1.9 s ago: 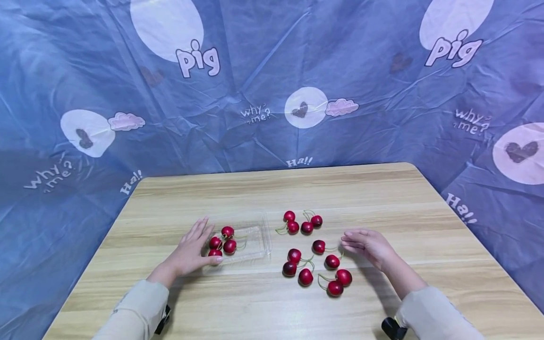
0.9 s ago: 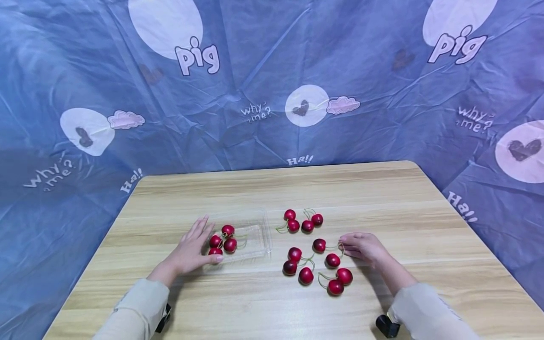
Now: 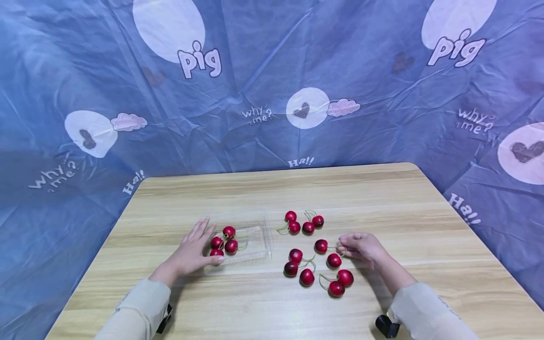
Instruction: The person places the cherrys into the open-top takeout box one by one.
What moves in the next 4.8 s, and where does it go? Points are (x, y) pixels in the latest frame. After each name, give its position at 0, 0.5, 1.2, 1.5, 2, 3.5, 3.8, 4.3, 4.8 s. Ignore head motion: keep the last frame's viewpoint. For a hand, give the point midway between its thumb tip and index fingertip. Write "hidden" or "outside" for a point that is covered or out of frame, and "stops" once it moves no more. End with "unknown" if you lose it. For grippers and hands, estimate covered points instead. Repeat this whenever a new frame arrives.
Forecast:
pair of red cherries: (328, 253) (329, 248) (315, 241) (306, 239) (286, 235) (249, 233) (245, 237) (242, 238) (242, 241)
right hand: (347, 242) (349, 237) (336, 232) (327, 228) (306, 223) (268, 222) (262, 225) (256, 226) (253, 229)

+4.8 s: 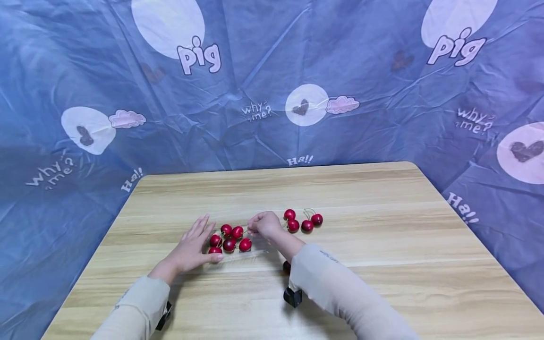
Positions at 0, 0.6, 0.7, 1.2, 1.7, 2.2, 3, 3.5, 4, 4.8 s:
right hand: (253, 227) (253, 229) (254, 229) (258, 228) (263, 226) (271, 222) (295, 210) (306, 202) (312, 197) (318, 200)

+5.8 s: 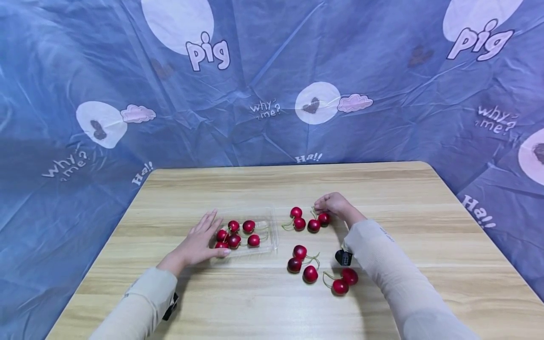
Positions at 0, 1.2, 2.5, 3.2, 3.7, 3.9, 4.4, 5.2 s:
pair of red cherries: (319, 222) (319, 219) (289, 217) (267, 224) (261, 232) (259, 236) (254, 239) (251, 242)
right hand: (322, 208) (327, 202) (299, 198) (276, 204) (266, 214) (262, 217) (258, 224) (254, 228)

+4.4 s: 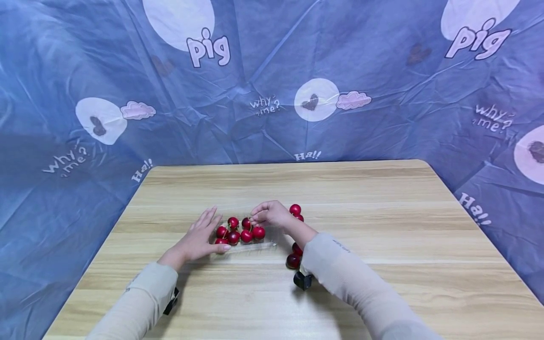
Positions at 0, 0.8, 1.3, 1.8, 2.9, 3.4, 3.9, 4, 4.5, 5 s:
right hand: (257, 218) (253, 222) (255, 220) (263, 213) (299, 218) (310, 227) (320, 243) (321, 246) (327, 249) (327, 252)

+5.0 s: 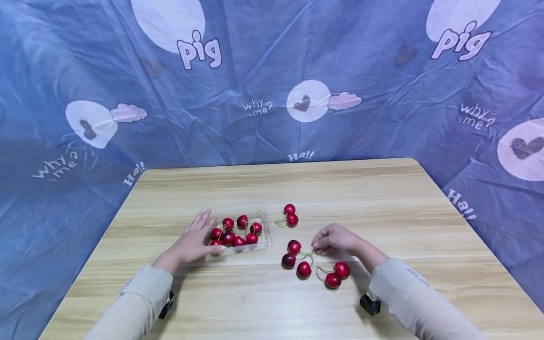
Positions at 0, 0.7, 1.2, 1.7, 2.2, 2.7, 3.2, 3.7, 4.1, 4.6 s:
single red cherry: (294, 246) (293, 247) (294, 246) (293, 246) (293, 247) (293, 245) (293, 239) (292, 227) (281, 222) (264, 220)
right hand: (320, 249) (318, 255) (317, 255) (317, 256) (316, 256) (315, 255) (316, 248) (314, 240) (304, 234) (287, 231)

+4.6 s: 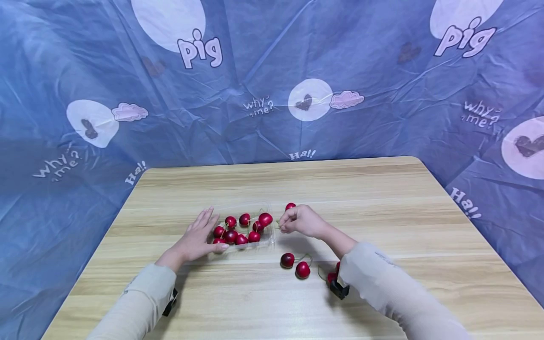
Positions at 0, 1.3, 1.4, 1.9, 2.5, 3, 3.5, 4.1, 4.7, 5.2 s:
single red cherry: (265, 219) (242, 226) stops
right hand: (288, 230) (261, 230) (261, 230) (259, 227) (261, 221) (272, 220) (286, 225) (300, 237) (313, 248) (314, 255)

